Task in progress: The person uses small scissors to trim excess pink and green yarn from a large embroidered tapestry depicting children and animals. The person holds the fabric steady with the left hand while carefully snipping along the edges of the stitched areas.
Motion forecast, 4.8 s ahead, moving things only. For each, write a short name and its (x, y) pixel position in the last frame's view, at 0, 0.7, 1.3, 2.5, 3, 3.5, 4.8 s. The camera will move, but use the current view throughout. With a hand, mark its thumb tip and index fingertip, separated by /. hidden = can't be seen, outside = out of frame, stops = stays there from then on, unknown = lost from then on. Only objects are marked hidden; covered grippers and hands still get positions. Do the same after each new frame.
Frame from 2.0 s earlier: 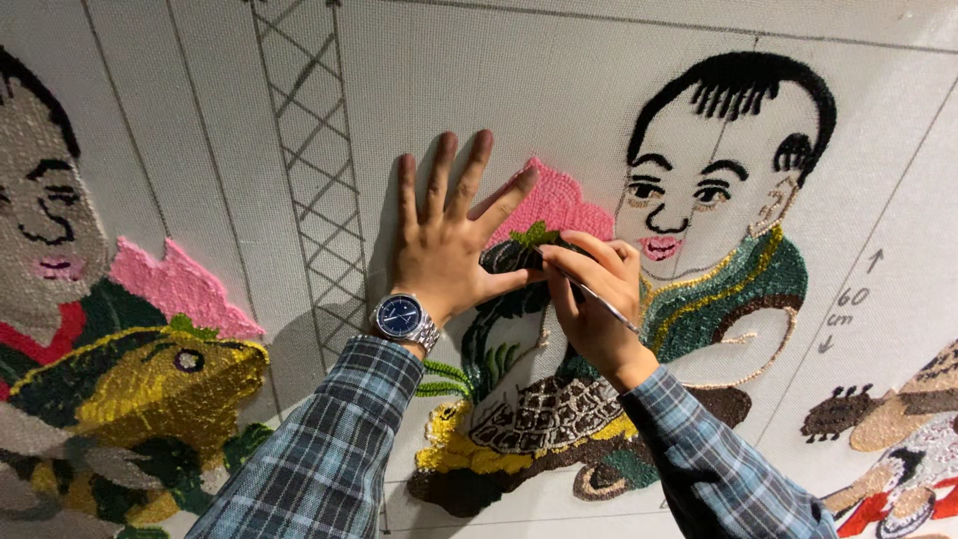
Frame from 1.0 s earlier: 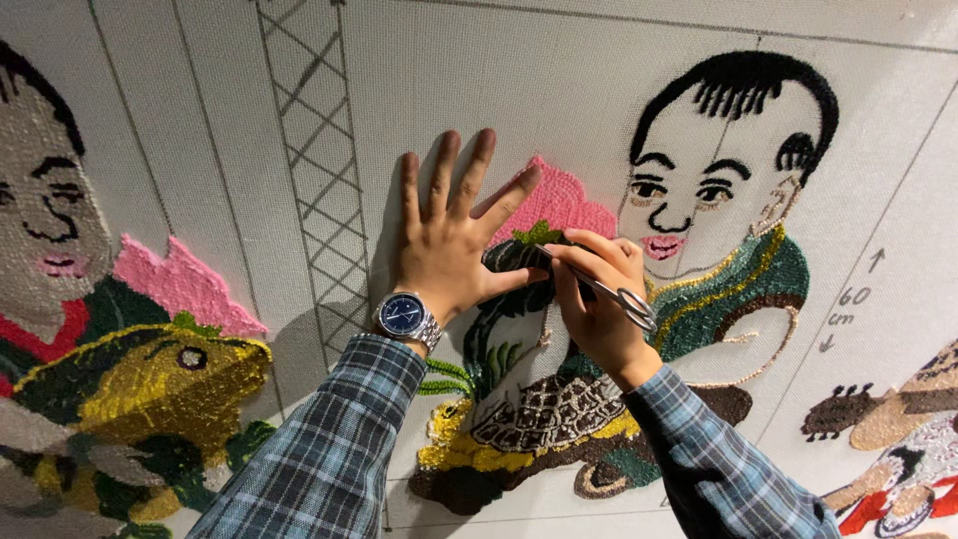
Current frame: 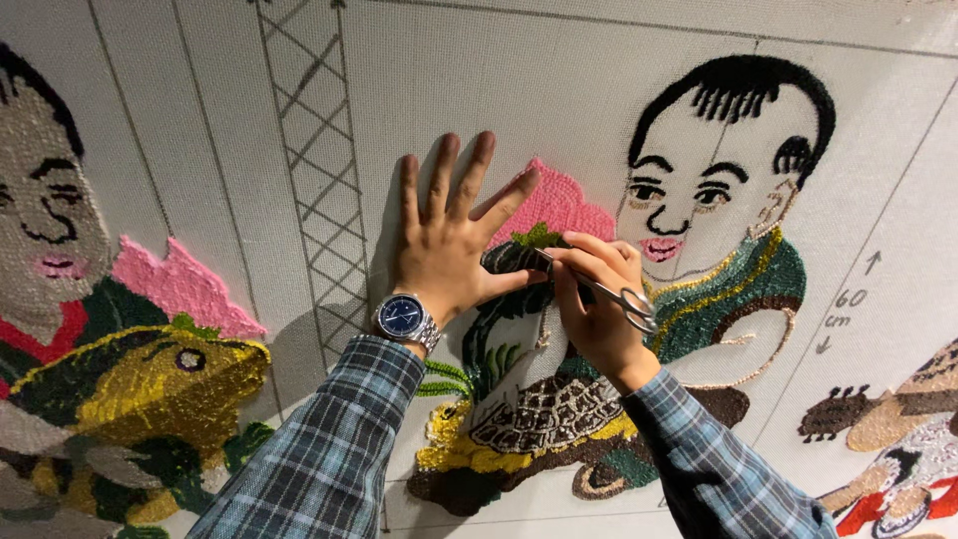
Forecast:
left hand: (541, 284)/(535, 174) (543, 281)/(536, 172) (545, 282)/(539, 172) (545, 281)/(539, 171) (541, 280)/(540, 170) (544, 283)/(538, 174) (523, 259)/(536, 177)

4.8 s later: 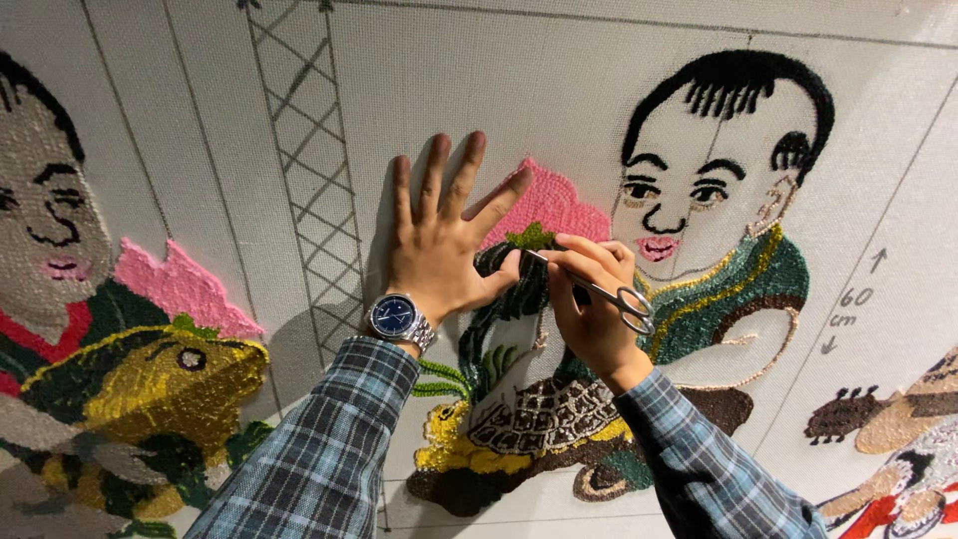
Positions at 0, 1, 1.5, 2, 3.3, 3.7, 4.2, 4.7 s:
small silver scissors: (596, 289) (592, 309) stops

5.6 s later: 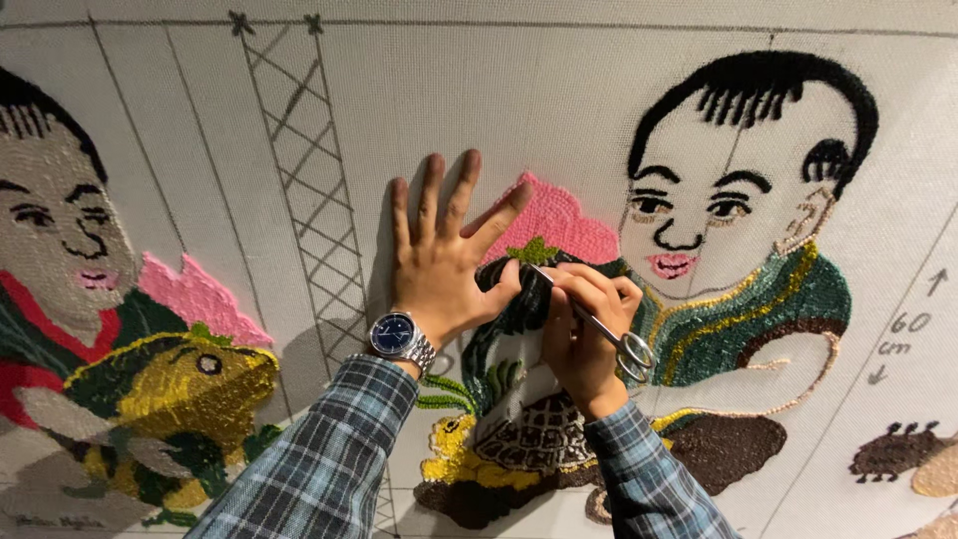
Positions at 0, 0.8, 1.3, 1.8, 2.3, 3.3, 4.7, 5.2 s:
left hand: (511, 266)/(527, 188) (520, 261)/(528, 191) (510, 265)/(526, 189) (544, 289)/(527, 190) (538, 284)/(541, 205) (534, 284)/(535, 203) (529, 285)/(527, 206) (530, 286)/(526, 205)
right hand: (553, 287)/(559, 275) (549, 286)/(552, 274) (547, 288)/(552, 278) (574, 294)/(577, 284) (568, 285)/(569, 279) stops

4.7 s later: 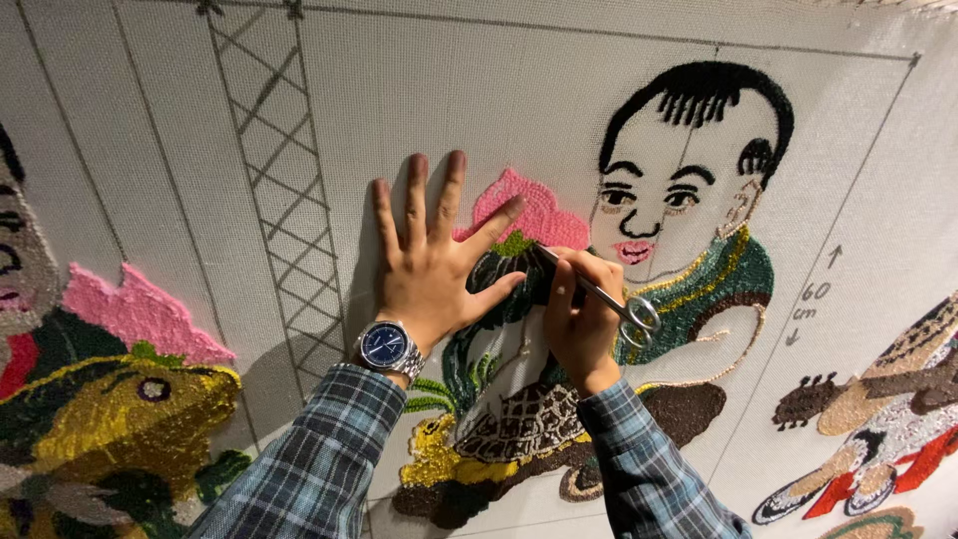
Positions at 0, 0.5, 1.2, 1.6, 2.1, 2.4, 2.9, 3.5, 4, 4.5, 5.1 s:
small silver scissors: (599, 290) (597, 292) (593, 288) (598, 294) (597, 292) (594, 290) (588, 294) (577, 281) stops
right hand: (560, 266)/(561, 254) (560, 266)/(561, 258) (555, 263)/(556, 253) (563, 270)/(567, 259) (558, 268)/(561, 256) (557, 267)/(556, 255) (546, 268)/(545, 259) (536, 262)/(537, 250) stops

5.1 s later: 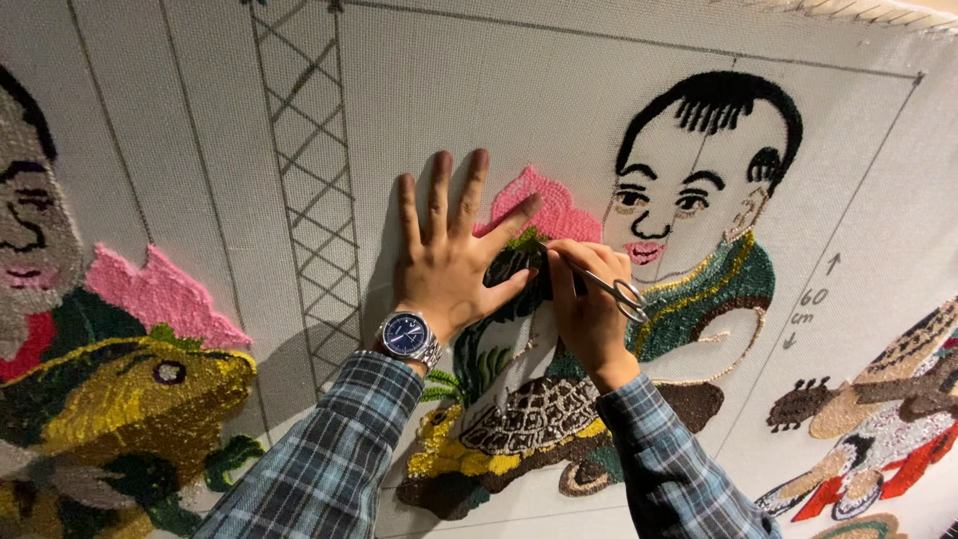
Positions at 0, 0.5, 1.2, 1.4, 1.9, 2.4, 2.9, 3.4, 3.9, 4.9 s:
small silver scissors: (596, 279) (594, 278) (606, 281) (596, 276) (604, 279) (710, 346) (679, 383) (628, 426) (653, 398) (640, 273)
left hand: (533, 272)/(540, 195) (531, 271)/(539, 195) (535, 273)/(540, 197) (533, 271)/(540, 195) (536, 274)/(541, 199) (538, 278)/(516, 183) (542, 305)/(539, 235) (551, 300)/(550, 238) (550, 307)/(544, 244) (571, 320)/(576, 256)
right hand: (554, 259)/(554, 248) (552, 257)/(551, 245) (562, 257)/(560, 248) (554, 258)/(554, 247) (563, 260)/(565, 251) (697, 326)/(679, 322) (657, 373)/(654, 366) (607, 429)/(601, 418) (631, 407)/(634, 395) (604, 262)/(600, 245)

